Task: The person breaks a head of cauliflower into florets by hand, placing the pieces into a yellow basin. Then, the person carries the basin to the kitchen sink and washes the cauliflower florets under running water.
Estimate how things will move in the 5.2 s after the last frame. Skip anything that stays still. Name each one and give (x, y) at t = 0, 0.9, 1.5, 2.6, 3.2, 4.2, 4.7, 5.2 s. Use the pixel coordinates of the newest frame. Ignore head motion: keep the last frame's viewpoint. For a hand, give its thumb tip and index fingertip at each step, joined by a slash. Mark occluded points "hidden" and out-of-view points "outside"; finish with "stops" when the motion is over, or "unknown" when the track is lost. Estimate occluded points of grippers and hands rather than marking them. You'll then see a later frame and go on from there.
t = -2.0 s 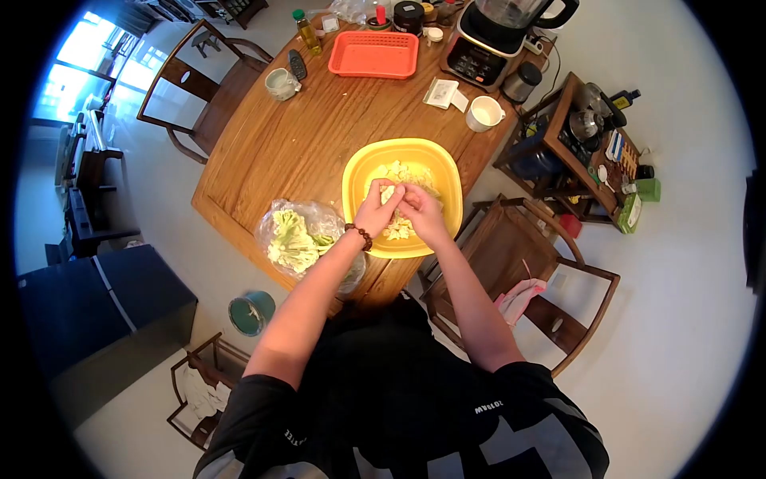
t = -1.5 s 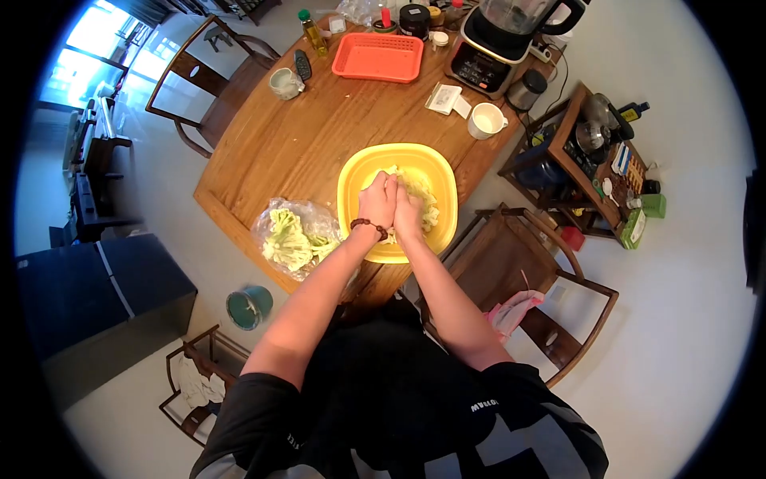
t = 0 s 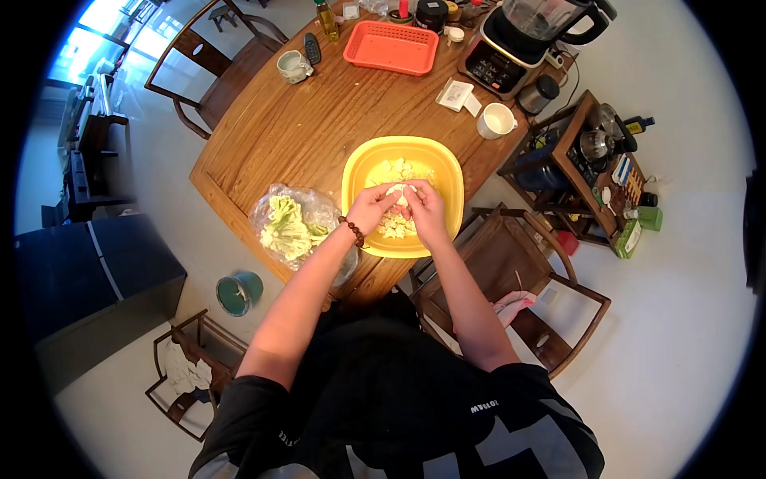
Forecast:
yellow plastic basin: (402, 196) (402, 196) (402, 196) (417, 287) (401, 444) outside outside outside
pile of cauliflower florets: (400, 199) (400, 199) (400, 199) (380, 332) outside outside outside outside
left hand: (399, 196)/(407, 190) (396, 192)/(400, 192) (379, 205)/(387, 193) (349, 304)/(352, 288) (354, 433)/(361, 426) outside outside outside
right hand: (406, 190)/(403, 186) (407, 194)/(410, 190) (427, 200)/(433, 186) (389, 298)/(409, 265) (385, 466)/(397, 466) outside outside outside

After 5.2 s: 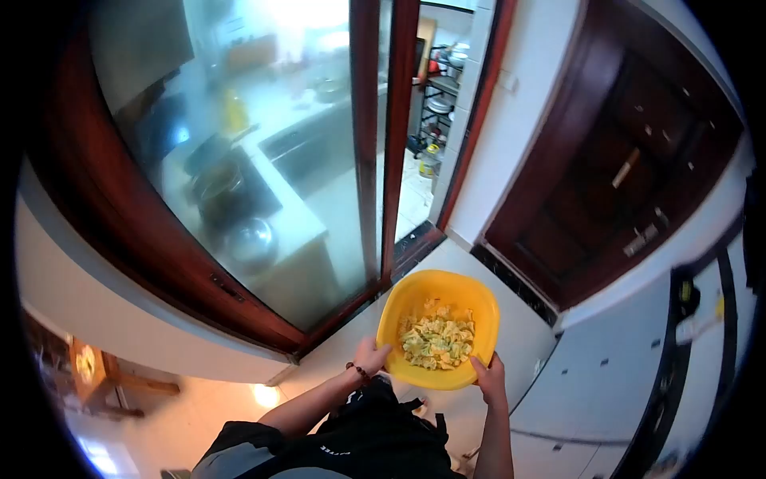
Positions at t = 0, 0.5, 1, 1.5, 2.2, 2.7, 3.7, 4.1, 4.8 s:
yellow plastic basin: (438, 329) (467, 225) (418, 158) (362, 115) (357, 80) (359, 77) (351, 84) stops
pile of cauliflower florets: (437, 338) (469, 234) (422, 162) (364, 116) (358, 83) (359, 79) (353, 88) stops
left hand: (390, 345)/(392, 345) (437, 241)/(432, 241) (386, 193)/(386, 195) (350, 145)/(349, 149) (347, 83)/(345, 88) (352, 82)/(351, 84) (351, 87)/(348, 90) stops
right hand: (474, 359)/(482, 349) (502, 243)/(497, 237) (450, 160)/(446, 159) (386, 109)/(383, 110) (375, 79)/(373, 80) (374, 69)/(377, 73) (357, 76)/(354, 75) (350, 92)/(347, 91) (349, 88)/(348, 88)

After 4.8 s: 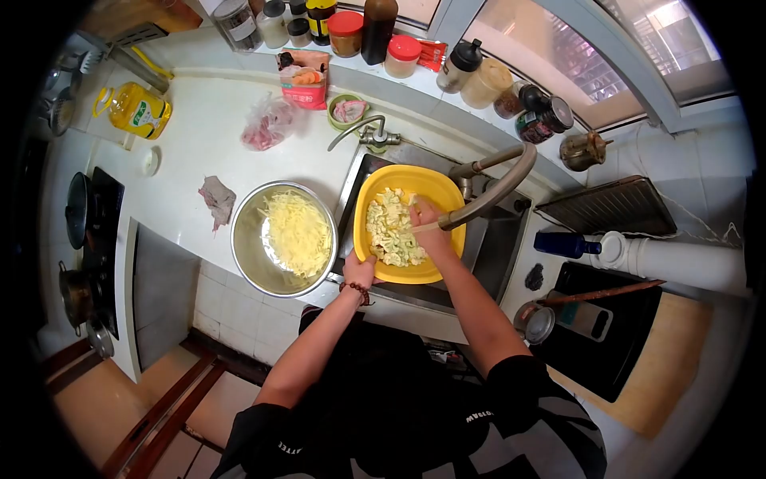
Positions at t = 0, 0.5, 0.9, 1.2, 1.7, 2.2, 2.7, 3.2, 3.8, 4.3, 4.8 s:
right hand: (404, 214)/(416, 196) (409, 214)/(416, 203) (395, 217)/(407, 198) (380, 234)/(384, 208) (400, 234)/(413, 204) (390, 243)/(394, 208) (408, 217)/(416, 192) (398, 218)/(397, 208) (395, 222)/(396, 213) (393, 231)/(397, 216) (380, 237)/(385, 210)

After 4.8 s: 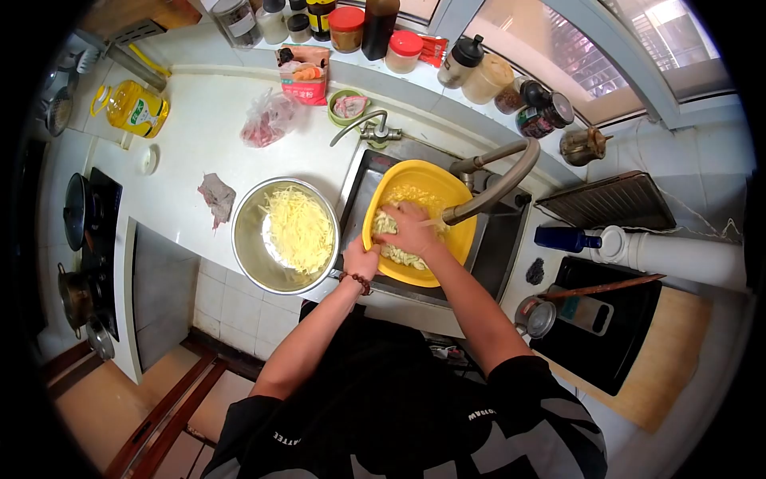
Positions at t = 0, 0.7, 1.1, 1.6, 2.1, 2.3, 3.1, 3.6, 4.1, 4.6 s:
yellow plastic basin: (419, 223) (419, 225) (409, 214) (410, 213) (412, 211) (410, 215) (414, 220) (416, 242) (398, 278) (285, 303)
pile of cauliflower florets: (400, 238) (404, 234) (398, 222) (397, 214) (398, 210) (401, 213) (408, 218) (414, 244) (396, 280) (272, 319)
left hand: (377, 246)/(378, 234) (377, 247)/(378, 235) (372, 243)/(372, 231) (373, 241)/(373, 230) (374, 239)/(374, 229) (375, 241)/(376, 232) (375, 249)/(377, 239) (374, 270)/(376, 258) (352, 320)/(351, 303) (240, 350)/(241, 330)
right hand: (383, 232)/(388, 205) (393, 215)/(409, 198) (411, 230)/(425, 206) (403, 216)/(417, 197) (399, 227)/(413, 204) (419, 228)/(422, 205) (493, 192)/(495, 188) (458, 268)/(461, 255) (454, 305)/(455, 286) (342, 346)/(342, 323)

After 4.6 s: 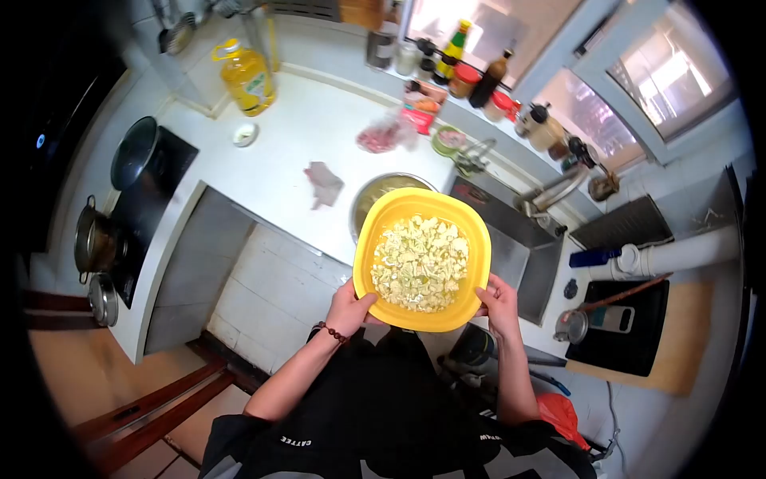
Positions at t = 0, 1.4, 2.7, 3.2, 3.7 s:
yellow plastic basin: (423, 259) (261, 174) stops
pile of cauliflower florets: (420, 263) (239, 163) (253, 174) (254, 172) (261, 174)
left hand: (377, 293)/(376, 278) (227, 194)/(232, 198) (200, 187)/(208, 193) (212, 182)/(219, 183) (245, 185)/(252, 181)
right hand: (479, 288)/(476, 272) (260, 159)/(260, 151) (263, 177)/(266, 174) (253, 188)/(260, 180) (263, 184)/(270, 182)

